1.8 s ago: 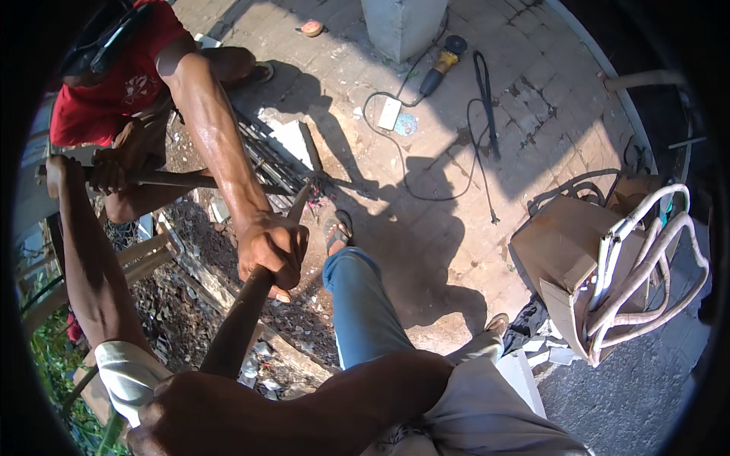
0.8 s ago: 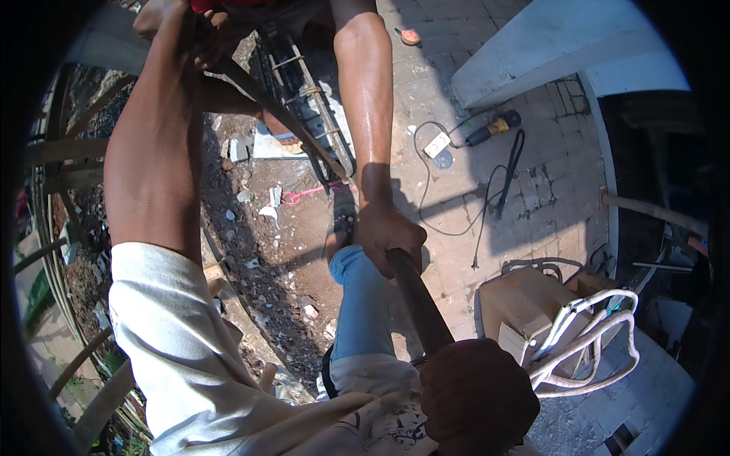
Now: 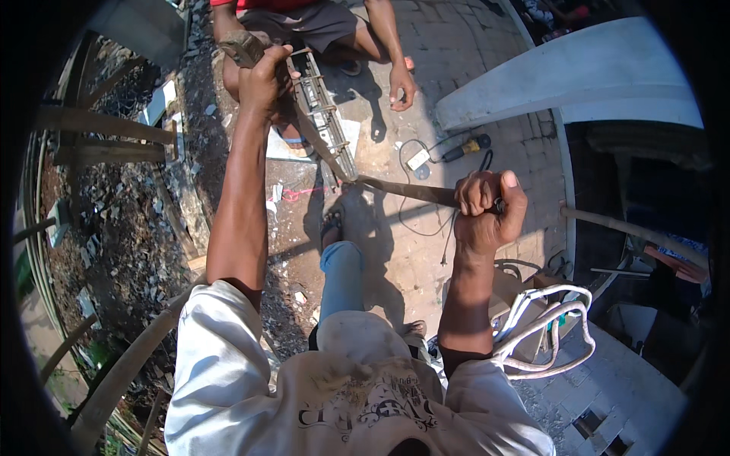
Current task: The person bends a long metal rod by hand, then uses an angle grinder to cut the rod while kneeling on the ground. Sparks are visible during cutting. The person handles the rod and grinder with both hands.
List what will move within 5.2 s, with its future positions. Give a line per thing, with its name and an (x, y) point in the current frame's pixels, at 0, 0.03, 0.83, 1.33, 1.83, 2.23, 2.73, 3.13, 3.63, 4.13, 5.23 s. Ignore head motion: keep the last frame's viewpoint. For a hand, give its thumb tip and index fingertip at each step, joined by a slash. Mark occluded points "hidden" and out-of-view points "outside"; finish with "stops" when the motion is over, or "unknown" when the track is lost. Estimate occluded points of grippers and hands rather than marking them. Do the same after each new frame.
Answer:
hollow metal pipe: (428, 194) (431, 179) (470, 193) (435, 230) (403, 284) (430, 295) (428, 239) (454, 213) (465, 204) (462, 209) (430, 300)
steel bending bar with hooked head: (301, 120) (302, 125) (383, 283) (349, 297) (346, 317) (341, 326) (344, 310) (337, 298) (337, 302) (339, 297) (322, 280)
left hand: (281, 43)/(274, 57) (294, 64)/(283, 82) (378, 315)/(376, 326) (358, 278)/(359, 293) (372, 325)/(371, 324) (351, 333)/(351, 330) (354, 325)/(357, 323) (346, 306)/(344, 301) (347, 312)/(350, 309) (346, 303)/(346, 299) (334, 270)/(336, 276)
right hand: (515, 171)/(493, 201) (520, 152)/(500, 181) (503, 183)/(492, 203) (467, 227)/(451, 223) (418, 291)/(415, 286) (487, 285)/(456, 277) (446, 220)/(447, 224) (518, 181)/(513, 195) (542, 178)/(534, 189) (536, 181)/(529, 193) (424, 313)/(439, 305)

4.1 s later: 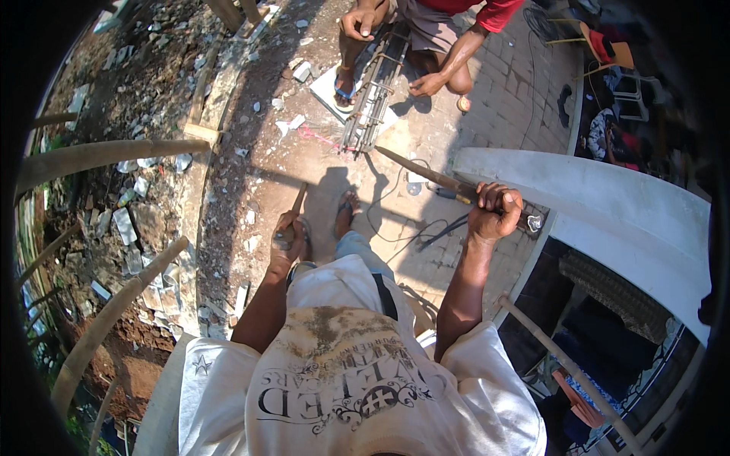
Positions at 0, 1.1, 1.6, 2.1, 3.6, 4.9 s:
hollow metal pipe: (447, 182) (386, 228) (404, 228) stops
steel bending bar with hooked head: (295, 211) (291, 190) (285, 214) (337, 238) stops
left hand: (297, 220)/(299, 217) (307, 187)/(303, 195) (306, 205)/(304, 215) (356, 306)/(359, 288) (334, 230)/(335, 247) (303, 294)/(310, 311)
right hand: (511, 196)/(501, 203) (376, 233)/(390, 236) (402, 266)/(420, 221) (332, 235)/(328, 249) (311, 311)/(312, 316) (314, 304)/(306, 309)

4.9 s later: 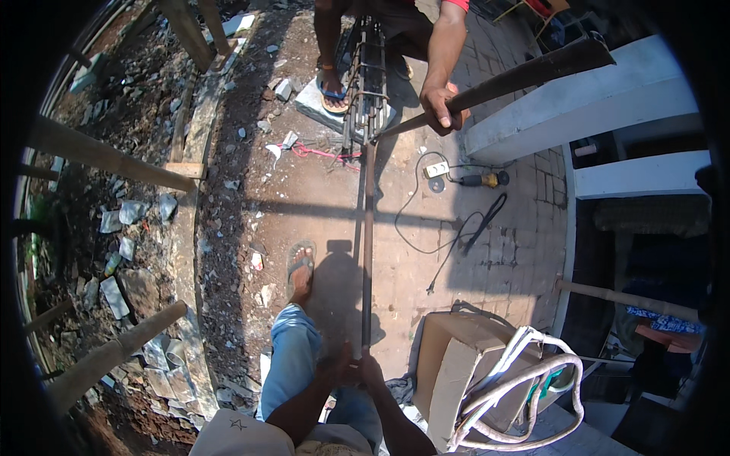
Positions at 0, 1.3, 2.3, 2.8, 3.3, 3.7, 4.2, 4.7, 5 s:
hollow metal pipe: (490, 89) (490, 89) hidden hidden (434, 97) (451, 65) (452, 73) (547, 94) (513, 10)
steel bending bar with hooked head: (368, 251) (370, 272) (368, 264) (353, 268) (350, 243) (352, 204) (376, 6) (353, 85) (283, 116)
left hand: (346, 339)/(361, 360) (363, 334)/(364, 339) (374, 372)/(370, 369) (352, 386)/(353, 372) (343, 340)/(354, 349) (339, 361)/(366, 311) outside (238, 58)/(273, 99) (163, 73)/(180, 99)
right hand: (364, 348)/(354, 360) (370, 331)/(358, 340) unknown

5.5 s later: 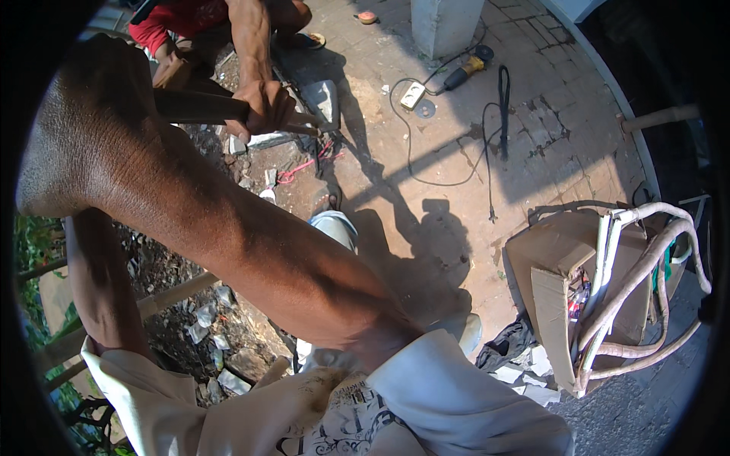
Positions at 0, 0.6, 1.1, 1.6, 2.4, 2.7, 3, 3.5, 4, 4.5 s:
hollow metal pipe: (200, 108) (157, 112) (177, 98) (202, 98) (159, 26) hidden outside (269, 13) (254, 55) (275, 31)
steel bending bar with hooked head: (211, 89) (200, 98) (207, 92) (226, 91) (199, 72) (126, 60) (113, 77) (112, 89) (157, 7) outside
left hand: (62, 143)/(65, 149) (109, 79)/(98, 86) (126, 49)/(124, 53) (144, 41)/(144, 48) (142, 37)/(142, 41) (100, 58)/(99, 74) (74, 110)/(78, 131) (73, 119)/(80, 114) unknown
right hand: (47, 224)/(64, 193) (59, 249)/(68, 221) (52, 240)/(79, 236) (45, 193)/(73, 186) unknown

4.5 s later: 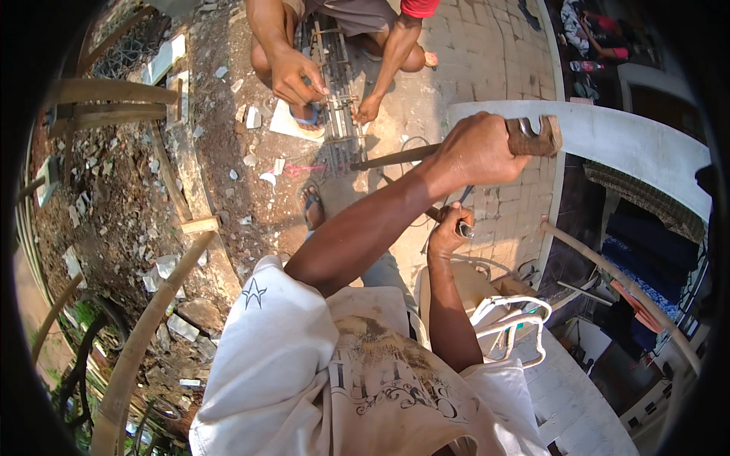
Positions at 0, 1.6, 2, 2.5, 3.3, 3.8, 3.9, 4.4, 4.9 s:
hollow metal pipe: (433, 213) (434, 222) (431, 219) (474, 251) (434, 246) (437, 246) (436, 249) (462, 368) (354, 321)
steel bending bar with hooked head: (428, 153) (402, 195) (486, 210) (488, 216) (468, 310) (403, 331) (376, 330) (301, 320) (322, 319)
left hand: (520, 156)/(516, 147) (402, 151)/(380, 178) (555, 251)/(532, 238) (546, 250)/(532, 235) (531, 396)/(520, 378) (451, 348)/(430, 347) (397, 328)/(384, 332) (304, 312)/(306, 312) (333, 320)/(323, 310)
right hand: (453, 204)/(450, 215) (449, 225)/(448, 236) (444, 237)/(449, 239) (482, 241)/(477, 247) (457, 270)/(456, 267) (462, 246)/(456, 251) (466, 243)/(461, 249) (518, 377)/(519, 372) (349, 329)/(346, 319)

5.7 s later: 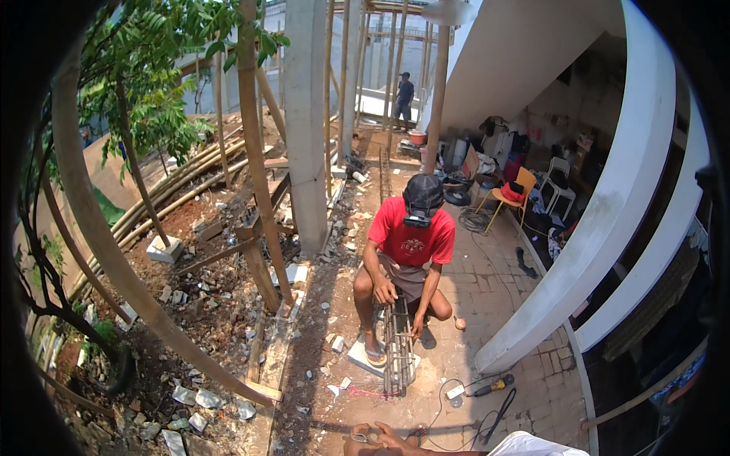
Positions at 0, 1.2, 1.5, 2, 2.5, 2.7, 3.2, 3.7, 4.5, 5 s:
hollow metal pipe: (360, 434) (370, 382) (372, 357) (376, 326) (371, 330) (374, 332) (384, 329) (391, 325) (428, 337) (419, 339)
steel bending bar with hooked head: hidden (439, 434) (442, 433) (426, 446) (424, 447) (423, 449) (422, 453) (425, 448) outside (403, 454)
left hand: (382, 442)/(372, 425) (356, 369)/(359, 382) (360, 347)/(361, 362) (371, 322)/(363, 334) (392, 325)/(381, 333) (395, 326)/(385, 334) (403, 326)/(393, 334) (411, 322)/(401, 332) (438, 313)/(429, 320) (424, 311)/(420, 320)
right hand: (374, 433)/(368, 432) (456, 454)/outside (448, 450)/outside outside outside outside outside outside outside outside

